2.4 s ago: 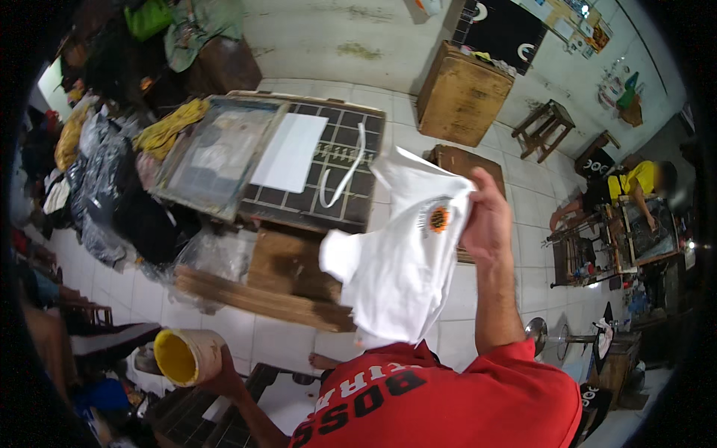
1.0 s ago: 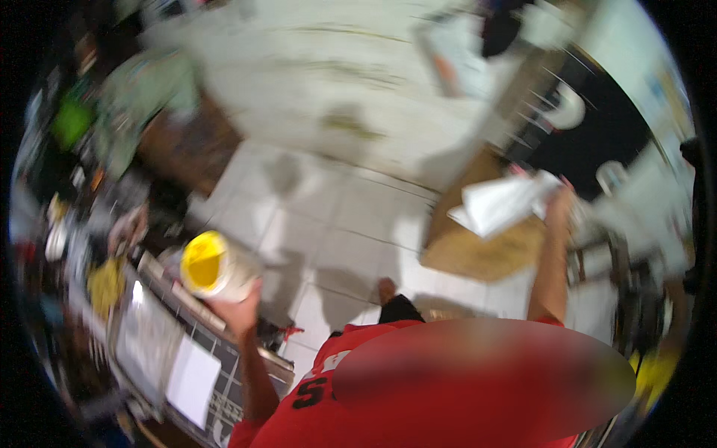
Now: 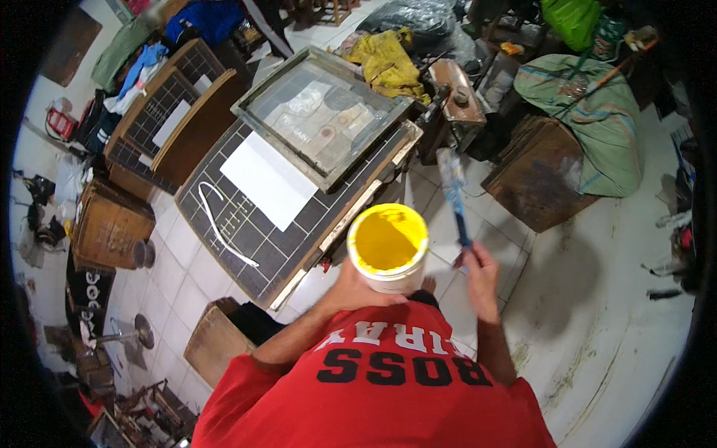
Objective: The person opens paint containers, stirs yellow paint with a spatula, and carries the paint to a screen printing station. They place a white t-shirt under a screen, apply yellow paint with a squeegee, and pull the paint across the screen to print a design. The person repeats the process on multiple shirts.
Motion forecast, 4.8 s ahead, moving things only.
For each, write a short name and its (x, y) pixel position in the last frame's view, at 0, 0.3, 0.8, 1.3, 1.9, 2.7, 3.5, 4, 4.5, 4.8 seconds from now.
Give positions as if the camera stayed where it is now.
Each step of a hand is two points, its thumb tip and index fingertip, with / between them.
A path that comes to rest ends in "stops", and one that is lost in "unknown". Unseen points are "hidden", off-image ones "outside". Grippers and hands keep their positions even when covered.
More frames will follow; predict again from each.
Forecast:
white tub of yellow paint: (389, 249) (338, 221) (358, 160) (365, 132) (412, 125) (429, 125) (418, 161) (412, 162) (411, 171) (415, 165)
blue-handled spatula: (457, 204) (485, 114) (451, 38) (402, 52) (439, 35) (444, 45) (444, 77) (417, 86) (424, 83) (426, 81)
left hand: (402, 300)/(394, 241) (366, 249)/(327, 217) (381, 175)/(319, 155) (369, 139)/(322, 131) (411, 129)/(375, 132) (421, 133)/(414, 133) (422, 156)/(407, 185) (415, 160)/(411, 176) (417, 166)/(408, 187) (416, 164)/(409, 177)
right hand: (465, 250)/(461, 241) (510, 144)/(505, 137) (482, 24)/(468, 24) (406, 54)/(399, 49) (453, 41)/(442, 33) (451, 50)/(445, 41) (450, 80)/(444, 69) (419, 83)/(412, 84) (429, 83)/(421, 81) (433, 85)/(427, 79)

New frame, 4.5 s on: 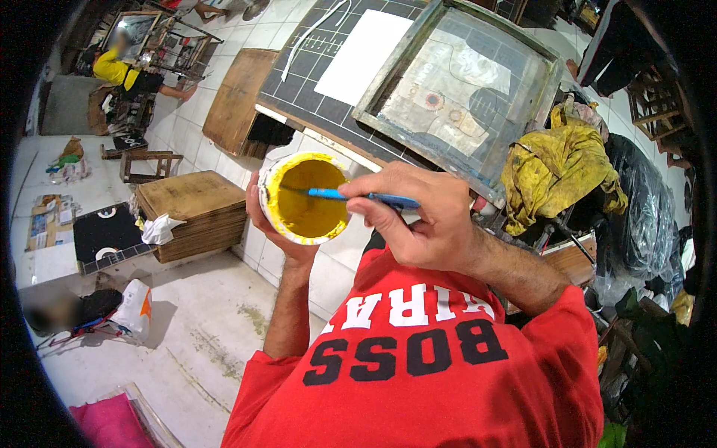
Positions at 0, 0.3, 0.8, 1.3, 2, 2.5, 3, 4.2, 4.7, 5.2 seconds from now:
white tub of yellow paint: (306, 197) (309, 200) (308, 196) (312, 194) (316, 196) (321, 184) (323, 170) (362, 92) (346, 68) (332, 63)
blue-handled spatula: (347, 195) (359, 199) (349, 219) (378, 178) (386, 180) (396, 173) (409, 148) (427, 130) (441, 115) (407, 105)
left hand: (337, 207)/(255, 191) (335, 205)/(257, 190) (337, 208)/(258, 188) (331, 199)/(263, 178) (329, 192)/(260, 172) (333, 184)/(264, 158) (335, 169)/(270, 146) (360, 112)/(340, 63) (342, 93)/(325, 48) (332, 89)/(312, 44)
right hand: (360, 206)/(348, 190) (366, 215)/(355, 200) (365, 227)/(354, 214) (383, 191)/(377, 171) (401, 173)/(391, 166) (402, 186)/(402, 170) (403, 166)/(400, 147) (475, 151)/(465, 147) (453, 138)/(454, 135) (399, 126)/(405, 118)

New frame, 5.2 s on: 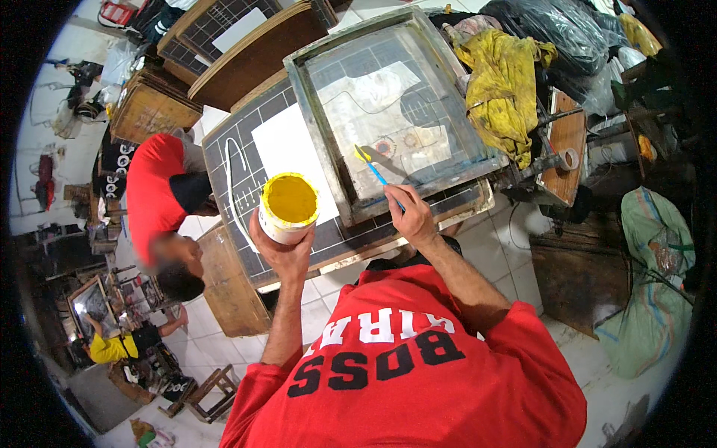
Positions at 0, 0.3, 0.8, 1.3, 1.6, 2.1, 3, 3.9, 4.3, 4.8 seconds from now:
white tub of yellow paint: (288, 207) (291, 207) (313, 196) (347, 212) (344, 212) (334, 209) (312, 201) (428, 312) (408, 268) (368, 218)
blue-handled spatula: (378, 176) (383, 180) (397, 178) (392, 223) (392, 223) (407, 211) (386, 169) (431, 275) (411, 242) (369, 180)
left hand: (311, 226)/(257, 210) (314, 225)/(261, 208) (324, 217)/(282, 191) (354, 217)/(309, 182) (350, 216)/(305, 184) (341, 223)/(301, 198) (327, 219)/(282, 203) (463, 287)/(416, 298) (503, 315)/(477, 327) (509, 311)/(486, 316)
right hand: (389, 197)/(388, 188) (397, 203)/(396, 194) (414, 188)/(414, 180) (409, 230)/(403, 221) (398, 226)/(396, 216) (434, 203)/(424, 202) (404, 181)/(402, 173) (464, 313)/(430, 287) (431, 269)/(423, 248) (386, 214)/(385, 202)

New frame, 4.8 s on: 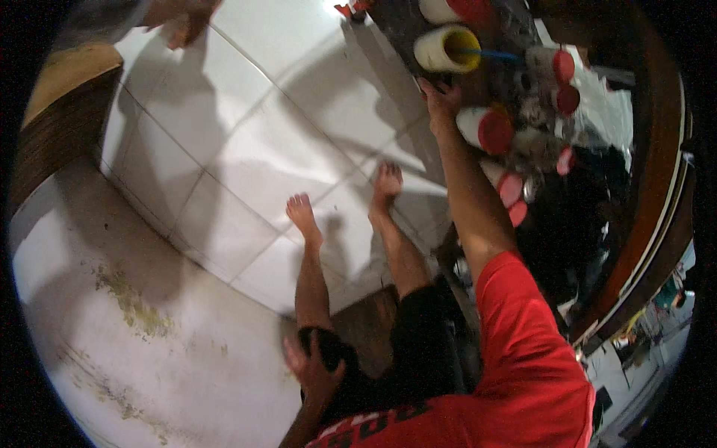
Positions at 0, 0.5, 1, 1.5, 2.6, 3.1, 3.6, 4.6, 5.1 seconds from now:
left hand: (341, 357)/(314, 330) (392, 335)/(390, 314) (360, 368)/(362, 363) (295, 384)/(291, 376) (169, 341)/(175, 332) (105, 280)/(116, 264) unknown
right hand: (421, 82)/(436, 78) (445, 338)/(443, 321) (465, 370)/(468, 362) (504, 391)/(507, 388) (428, 329)/(449, 311) (499, 413)/(496, 371) outside unknown

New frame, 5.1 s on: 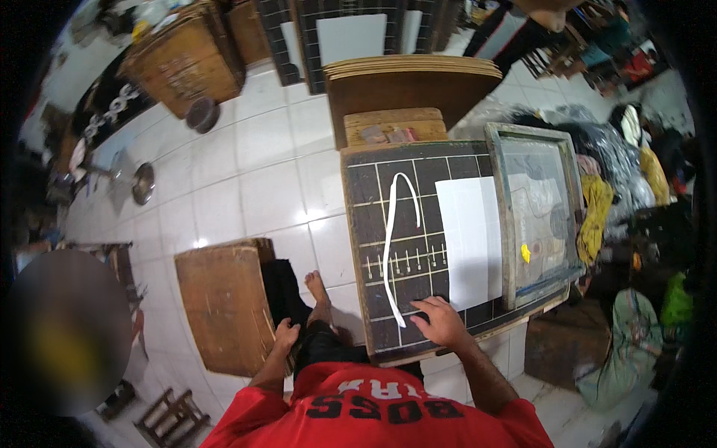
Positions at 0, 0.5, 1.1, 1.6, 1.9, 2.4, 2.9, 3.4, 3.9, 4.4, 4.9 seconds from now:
translucent plastic sheet: hidden hidden hidden (248, 65) (253, 75) (225, 19) outside (279, 46) (387, 116) (378, 138) (397, 158)
left hand: (298, 326)/(288, 318) (238, 270)/(238, 267) (187, 220)/(190, 223) (176, 165)/(179, 171) (174, 188)/(174, 199) (201, 80)/(197, 76) outside (265, 28)/(302, 12) (356, 76)/(371, 76) (343, 101)/(355, 93) (343, 127)/(355, 112)
right hand: (415, 321)/(415, 306) (306, 256)/(306, 243) (218, 99)/(221, 99) (245, 86)/(255, 82) (263, 78)/(263, 67) (245, 26)/(246, 27) outside (321, 99)/(336, 97) (451, 167)/(457, 170) (493, 281)/(511, 280) (521, 280)/(535, 278)

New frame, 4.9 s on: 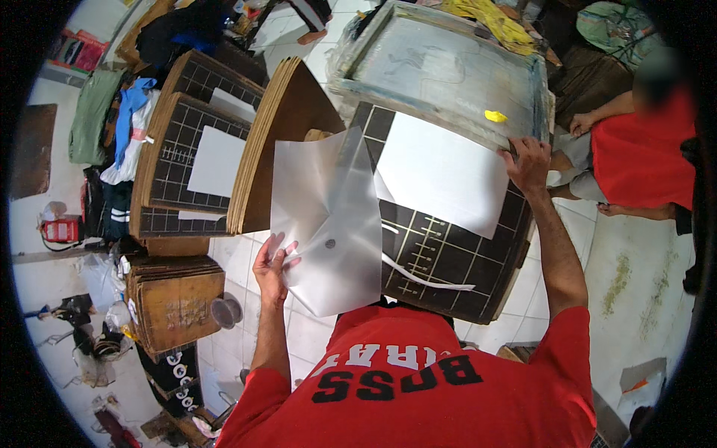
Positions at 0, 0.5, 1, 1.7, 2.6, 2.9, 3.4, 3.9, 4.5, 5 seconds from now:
screen printing frame: (448, 73) (447, 36) (454, 19) (454, 65) (446, 86) stops
translucent plastic sheet: (327, 222) (403, 182) (461, 157) (446, 169) stops
small red-edged squeegee: hidden hidden hidden hidden (314, 207) (314, 207) (312, 213) (315, 191) (492, 176) (496, 127)
left hand: (282, 251)/(274, 233) (346, 199)/(338, 179) (422, 149)/(415, 137) (355, 199)/(336, 183) (288, 304)/(274, 294) (247, 341)/(247, 340) (254, 326)/(254, 323) (283, 286)/(282, 280) (327, 178)/(325, 163) (413, 155)/(407, 119)
right hand: (505, 152)/(511, 137) (541, 92)/(552, 65) (551, 73)/(561, 47) (504, 142)/(522, 128) (326, 247)/(327, 240) (309, 244)/(312, 223) (311, 220)/(317, 201) (322, 192)/(338, 185) (487, 183)/(499, 179) (507, 137)/(503, 120)

